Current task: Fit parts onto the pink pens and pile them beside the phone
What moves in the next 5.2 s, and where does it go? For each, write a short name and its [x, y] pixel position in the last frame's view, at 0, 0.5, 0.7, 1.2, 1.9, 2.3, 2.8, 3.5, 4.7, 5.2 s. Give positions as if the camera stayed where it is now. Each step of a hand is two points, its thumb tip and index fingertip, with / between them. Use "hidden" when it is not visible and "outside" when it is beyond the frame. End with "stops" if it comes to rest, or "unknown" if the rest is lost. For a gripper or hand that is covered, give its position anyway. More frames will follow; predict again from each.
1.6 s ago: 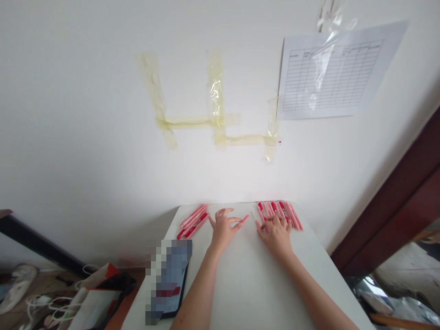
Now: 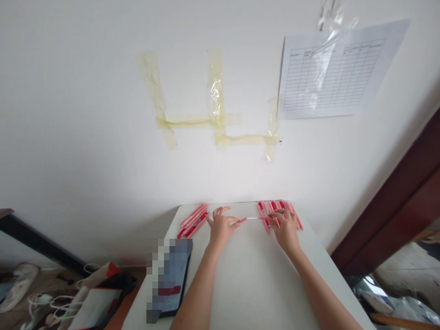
left hand: [238, 225]/[239, 223] [241, 229]/[242, 224] [242, 229]/[242, 225] [242, 230]/[242, 226] [243, 229]/[242, 226] [243, 229]/[242, 227] [231, 219]/[232, 218] [229, 219]/[230, 219] [234, 221]/[237, 221] [232, 220]/[235, 219]

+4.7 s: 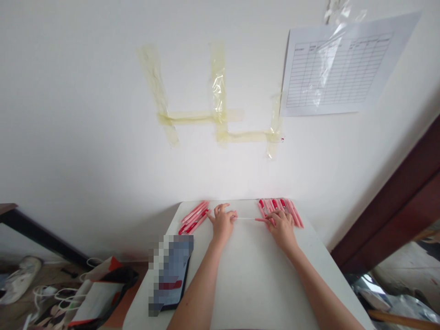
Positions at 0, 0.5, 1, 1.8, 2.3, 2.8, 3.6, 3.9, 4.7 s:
pink pen barrel: [233, 218] [232, 217] [239, 220] [241, 222] [236, 215] [230, 215] [250, 221] [260, 219] [262, 218]
left hand: [235, 218]/[237, 218] [233, 217]/[236, 216] [241, 221]/[243, 222] [241, 222]/[245, 223] [238, 220]/[243, 214] [229, 218]/[228, 217] [247, 225]/[247, 218] [237, 221]/[238, 215] [236, 219]/[236, 218]
right hand: [267, 220]/[267, 218] [270, 217]/[269, 217] [262, 221]/[262, 220] [257, 225]/[257, 226] [261, 222]/[261, 223] [260, 222]/[265, 228] [260, 221]/[258, 218] [266, 218]/[262, 211] [267, 218]/[266, 214]

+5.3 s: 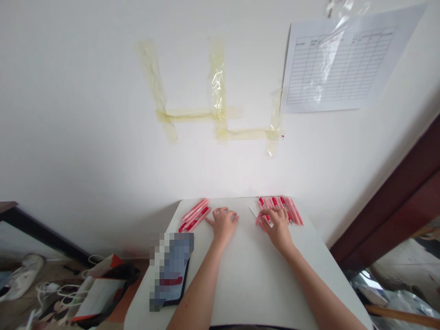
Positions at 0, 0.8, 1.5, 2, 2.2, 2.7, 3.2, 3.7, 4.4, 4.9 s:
pink pen barrel: [260, 218] [259, 216] [256, 218] [248, 216] [248, 218] [237, 217] [239, 222] [244, 228] [243, 229] [240, 224]
small pink pen end cap: hidden hidden hidden hidden hidden [253, 223] [260, 217] [274, 245] stops
left hand: [237, 217]/[236, 216] [241, 221]/[242, 218] [249, 224]/[249, 224] [241, 214]/[244, 211] [242, 213]/[244, 212] [229, 210]/[230, 212] [236, 216]/[237, 210] [252, 258]/[256, 246] [249, 236]/[249, 236] [244, 223]/[245, 223]
right hand: [263, 217]/[262, 215] [265, 216]/[266, 213] [264, 216]/[265, 208] [255, 224]/[255, 223] [252, 227]/[253, 224] [254, 223]/[253, 222] [263, 215]/[259, 215] [270, 212]/[266, 212] [270, 242]/[283, 242] [273, 242]/[276, 246]

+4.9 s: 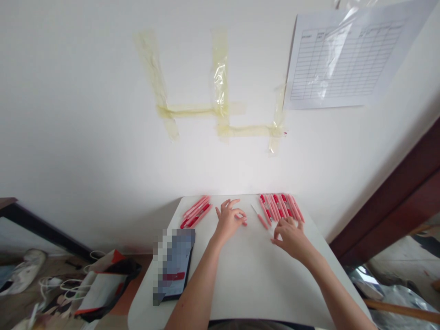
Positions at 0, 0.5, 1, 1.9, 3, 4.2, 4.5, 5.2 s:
small pink pen end cap: [272, 240] [260, 216] [257, 218] [257, 222] [257, 219] stops
right hand: [273, 239]/[277, 242] [262, 215]/[262, 218] [259, 220]/[258, 220] stops

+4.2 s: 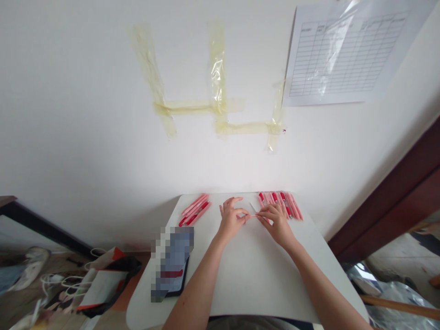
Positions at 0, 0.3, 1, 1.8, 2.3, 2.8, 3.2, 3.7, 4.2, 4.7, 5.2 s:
pink pen barrel: [244, 216] [244, 216] [244, 217] [238, 219] [245, 214] [251, 215] [252, 214] [250, 210] [245, 207] [245, 211] [239, 206]
small pink pen end cap: [256, 214] [256, 216] [255, 216] [256, 216] [261, 212] [261, 212] [260, 210] [256, 205] [249, 200] [252, 209] [239, 200]
left hand: [249, 217]/[250, 217] [249, 217]/[250, 217] [249, 216]/[249, 217] [240, 219]/[243, 213] [242, 217]/[242, 215] [247, 218]/[247, 216] [248, 218]/[249, 216] [246, 212]/[248, 212] [242, 208]/[244, 210] [244, 215]/[243, 212] [240, 210]/[241, 211]
right hand: [259, 218]/[257, 216] [259, 217]/[256, 216] [258, 218]/[255, 217] [260, 217]/[258, 216] [265, 213]/[264, 212] [262, 215]/[261, 213] [262, 214]/[259, 210] [264, 213]/[260, 204] [260, 217]/[262, 214] stops

